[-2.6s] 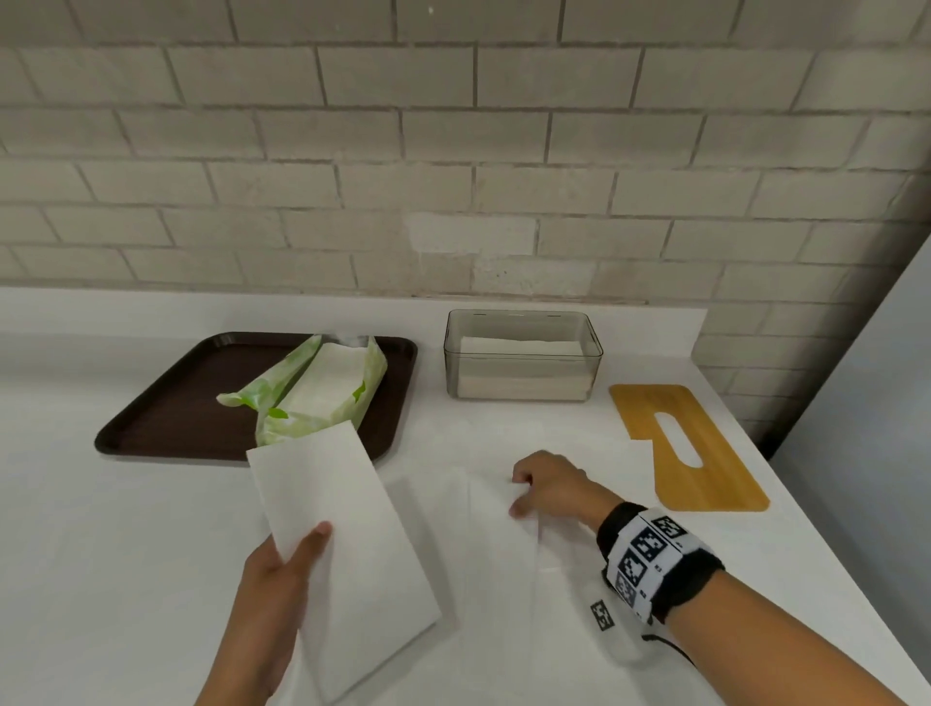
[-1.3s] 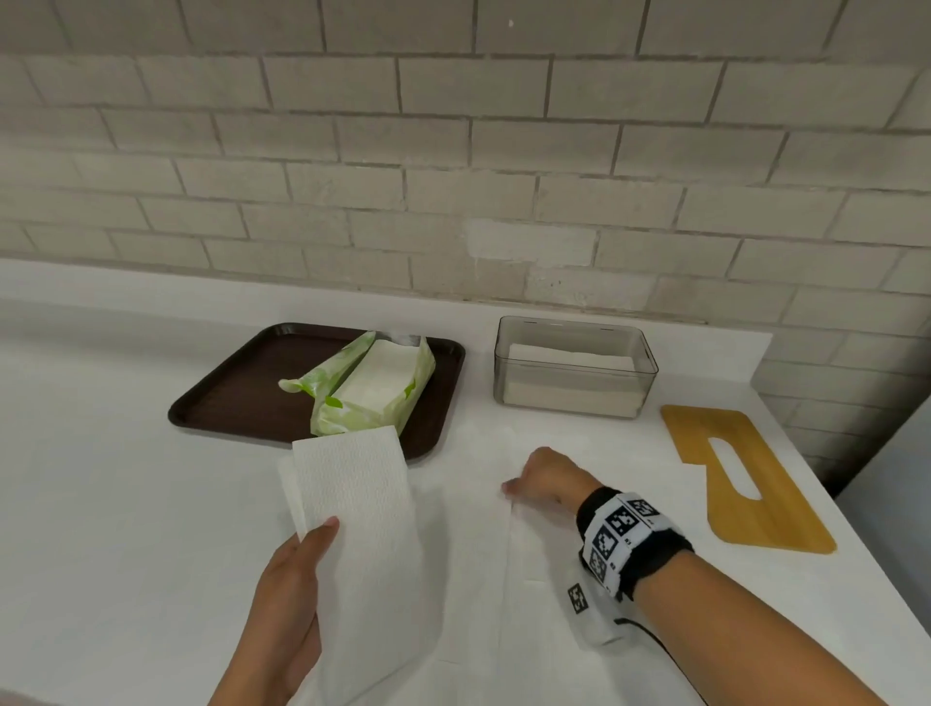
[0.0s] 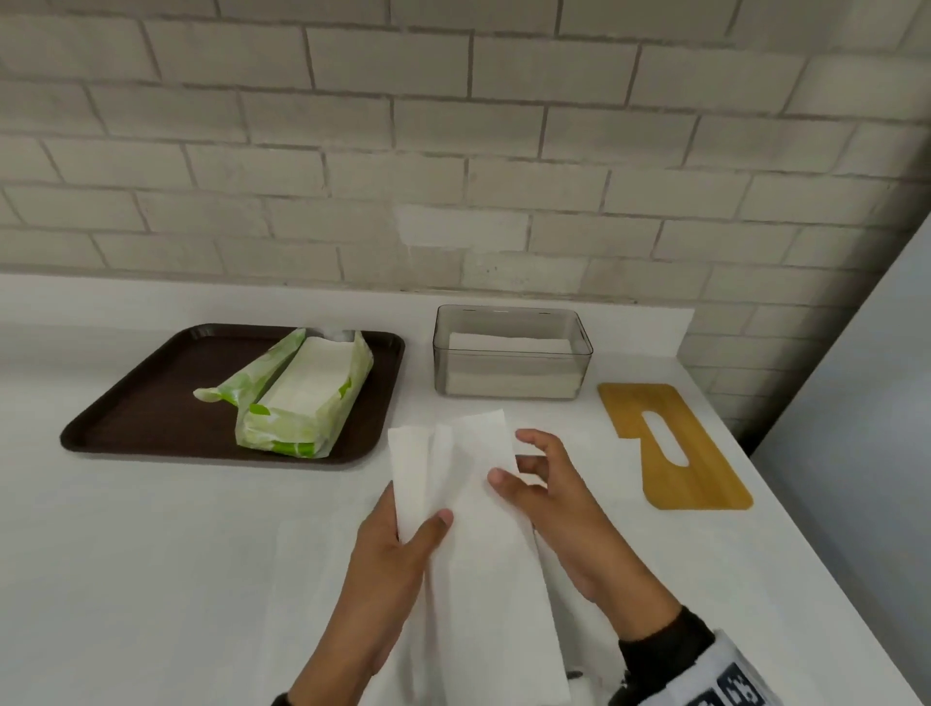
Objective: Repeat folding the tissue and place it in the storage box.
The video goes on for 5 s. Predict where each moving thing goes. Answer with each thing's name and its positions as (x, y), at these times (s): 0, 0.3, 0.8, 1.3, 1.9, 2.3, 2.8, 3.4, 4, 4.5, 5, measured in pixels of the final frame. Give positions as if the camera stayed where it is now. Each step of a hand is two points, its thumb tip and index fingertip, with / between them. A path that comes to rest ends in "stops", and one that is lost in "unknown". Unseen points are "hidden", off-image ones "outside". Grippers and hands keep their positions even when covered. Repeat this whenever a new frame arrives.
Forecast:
stack of folded white tissues: (458, 560) (490, 508) (470, 503) (490, 543) (504, 549) (499, 494) (440, 491) (426, 520) (469, 511) (495, 461) (492, 508)
folded white tissue: hidden hidden hidden hidden hidden hidden (531, 487) (500, 442) hidden hidden hidden
left hand: (443, 499)/(437, 469) (472, 482)/(464, 452) (450, 458)/(440, 434) (400, 553)/(411, 519) (441, 571)/(432, 561) (486, 490)/(485, 465) (437, 488)/(423, 468) (411, 486)/(407, 460) (416, 444)/(448, 448) (488, 464)/(477, 426) (421, 472)/(409, 448)
right hand: (487, 467)/(502, 435) (511, 478)/(515, 441) (499, 560)/(495, 530) (571, 547)/(568, 515) (564, 502)/(567, 481) (520, 467)/(547, 403) (573, 468)/(556, 441) (522, 420)/(517, 416) (502, 435)/(515, 470) (517, 440)/(534, 412) (547, 534)/(542, 516)

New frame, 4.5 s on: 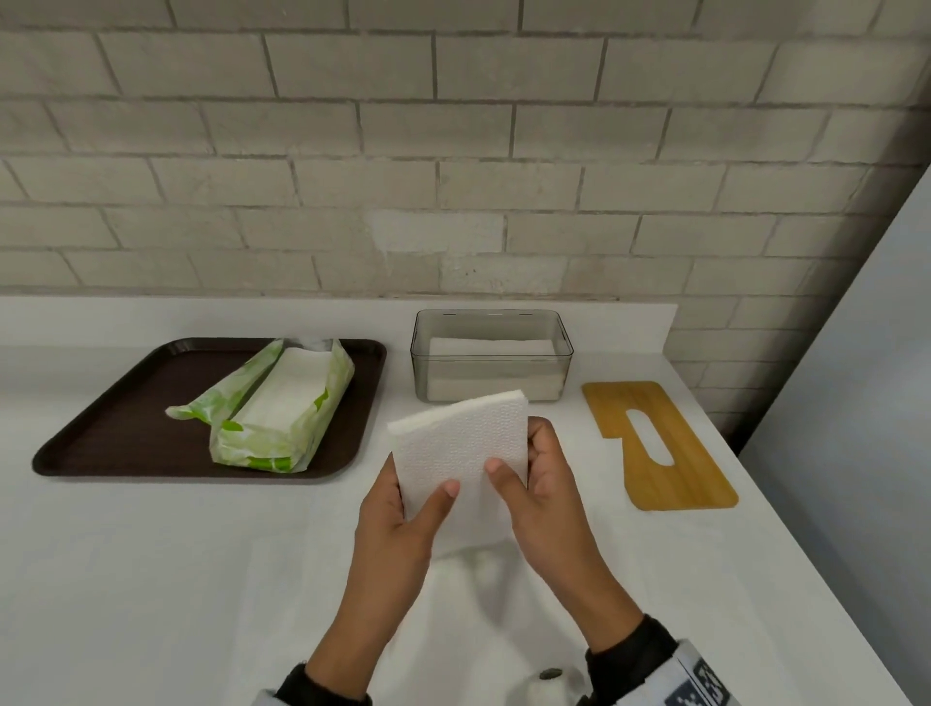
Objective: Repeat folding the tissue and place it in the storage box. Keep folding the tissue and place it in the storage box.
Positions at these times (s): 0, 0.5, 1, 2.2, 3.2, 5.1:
stack of folded white tissues: (461, 473) (462, 521) (475, 551) (494, 499) (744, 492) hidden
left hand: (455, 477)/(441, 438) (388, 487)/(373, 463) (385, 564)/(398, 534) (472, 504)/(476, 481) (548, 482)/(567, 470) unknown
right hand: (484, 451)/(500, 421) (520, 545)/(515, 526) (549, 554)/(542, 512) (505, 490)/(512, 447) (768, 515)/(755, 460) unknown

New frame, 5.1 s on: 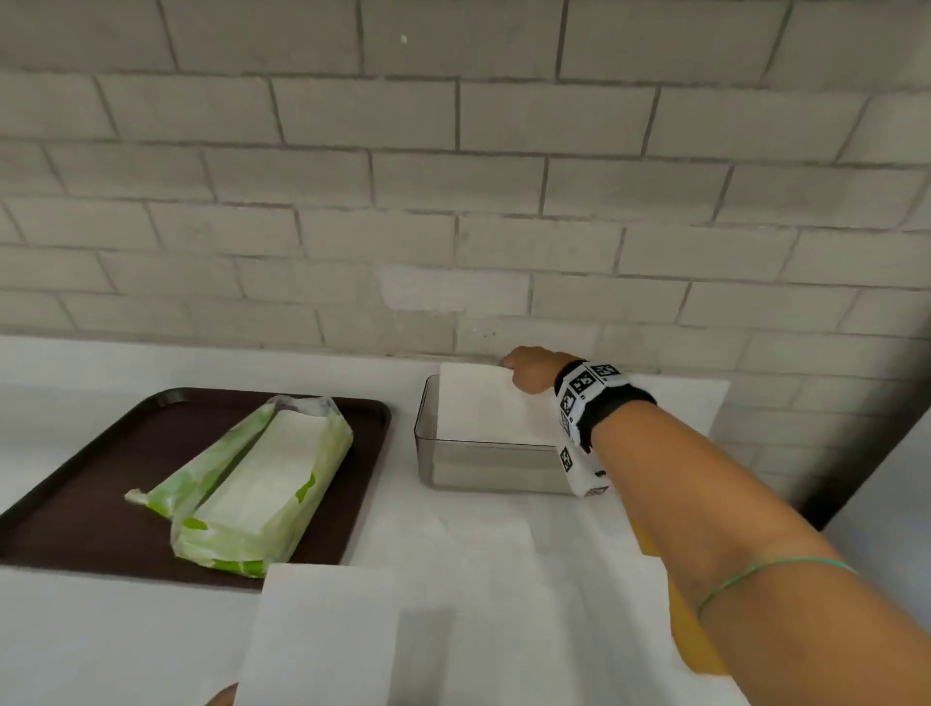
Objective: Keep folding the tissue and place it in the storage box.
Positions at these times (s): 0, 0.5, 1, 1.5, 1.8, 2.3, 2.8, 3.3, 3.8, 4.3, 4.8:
folded white tissue: hidden hidden hidden hidden hidden hidden hidden hidden hidden (439, 693) (411, 607)

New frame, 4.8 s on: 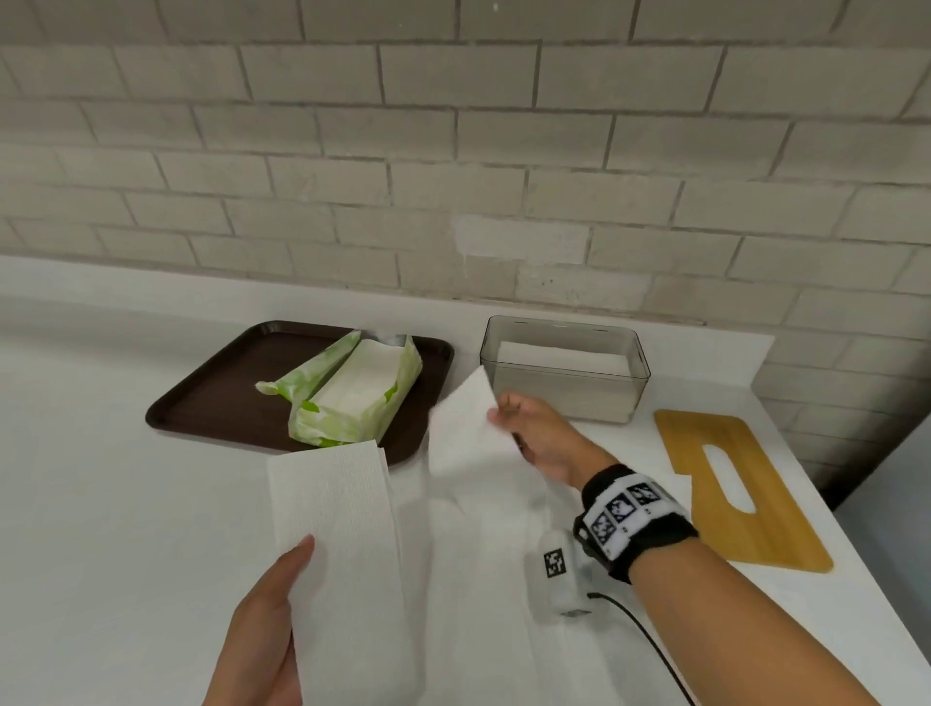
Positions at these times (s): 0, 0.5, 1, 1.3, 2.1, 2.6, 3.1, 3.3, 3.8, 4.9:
stack of folded white tissues: (346, 579) (484, 537) (525, 494) (518, 502) (538, 545) (538, 558) (487, 563) (445, 563) (434, 565) (462, 569)
left hand: (323, 532)/(347, 523) (453, 471)/(482, 471) (521, 466)/(509, 432) (511, 463)/(512, 457) (467, 537)/(476, 520) (453, 544)/(460, 526) (489, 557)/(481, 537) (445, 557)/(436, 535) (423, 544)/(434, 535) (434, 522)/(449, 516)
right hand: (484, 413)/(489, 416) (525, 447)/(528, 459) (555, 454)/(562, 431) (526, 538)/(531, 500) (609, 584)/(606, 545) (627, 550)/(635, 544) (628, 455)/(623, 450) (601, 522)/(634, 533) (572, 550)/(620, 494) (526, 457)/(528, 453)

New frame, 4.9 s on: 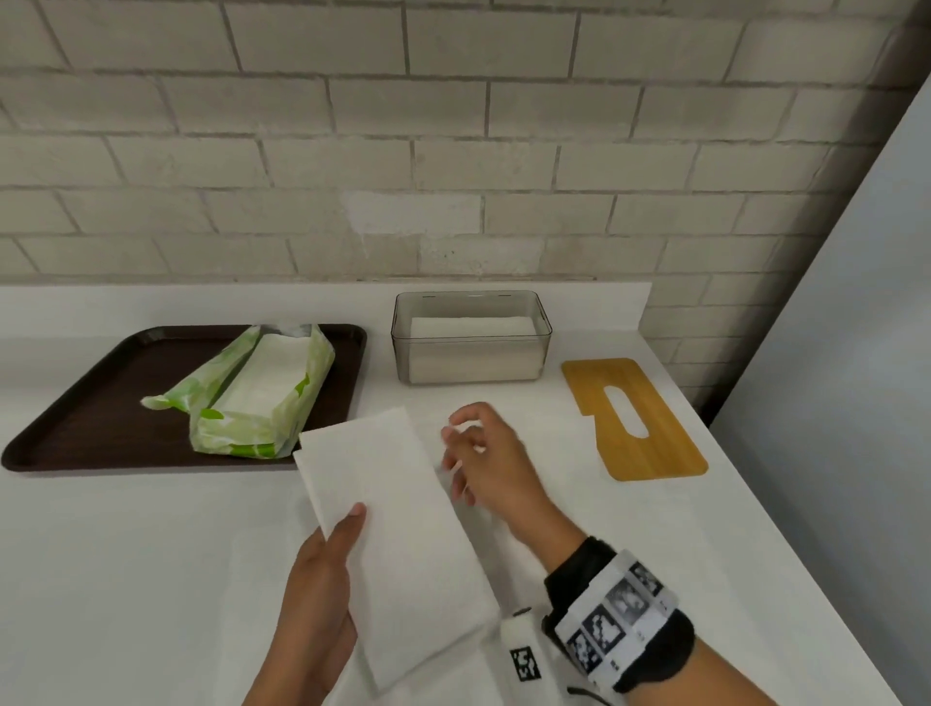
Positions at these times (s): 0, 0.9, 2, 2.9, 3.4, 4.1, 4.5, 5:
stack of folded white tissues: (397, 542) (319, 514) (437, 462) (462, 520) (460, 523) (457, 523) (445, 520) (486, 522)
folded white tissue: hidden hidden hidden hidden hidden (687, 594) (688, 615) (650, 530)
left hand: (363, 504)/(379, 495) (290, 481)/(315, 472) (428, 426)/(418, 400) (384, 525)/(391, 499) (382, 521)/(384, 501) (449, 501)/(453, 497) (442, 496)/(443, 493) (465, 492)/(480, 480)
right hand: (444, 424)/(447, 420) (469, 370)/(467, 374) (443, 437)/(454, 404) (535, 521)/(543, 466) (536, 525)/(531, 499) (639, 467)/(622, 456) (651, 554)/(644, 502) (626, 430)/(600, 443)

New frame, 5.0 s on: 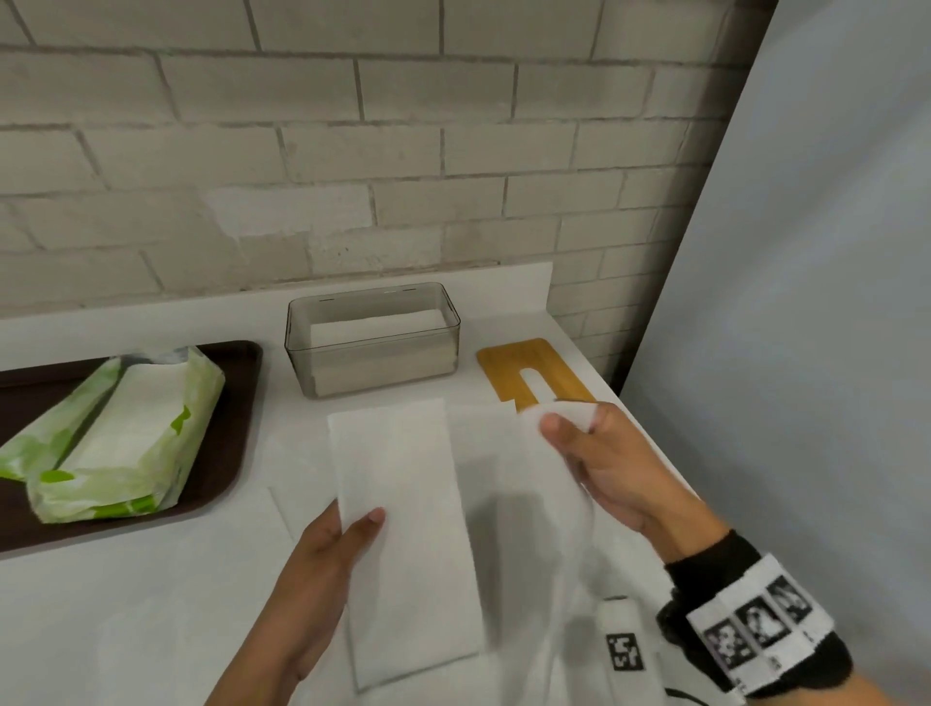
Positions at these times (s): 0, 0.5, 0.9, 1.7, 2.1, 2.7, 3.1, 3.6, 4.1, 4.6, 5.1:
stack of folded white tissues: (407, 539) (423, 566) (396, 486) (410, 510) (417, 547) (420, 548) (444, 543) (416, 469) (418, 481) (474, 449) (738, 476)
left hand: (380, 511)/(396, 494) (387, 503)/(403, 483) (381, 476)/(368, 441) (310, 550)/(311, 511) (333, 561)/(345, 534) (318, 556)/(326, 532) (377, 604)/(380, 569) (385, 473)/(384, 455) (390, 513)/(387, 469) (406, 479)/(428, 439) (398, 490)/(444, 468)
right hand: (530, 419)/(510, 436) (411, 433)/(427, 410) (418, 453)/(420, 414) (491, 474)/(499, 456) (492, 479)/(496, 473) (503, 526)/(504, 498) (487, 451)/(492, 439) (424, 459)/(437, 420) (430, 488)/(437, 440) (495, 456)/(486, 410) (735, 504)/(732, 481)

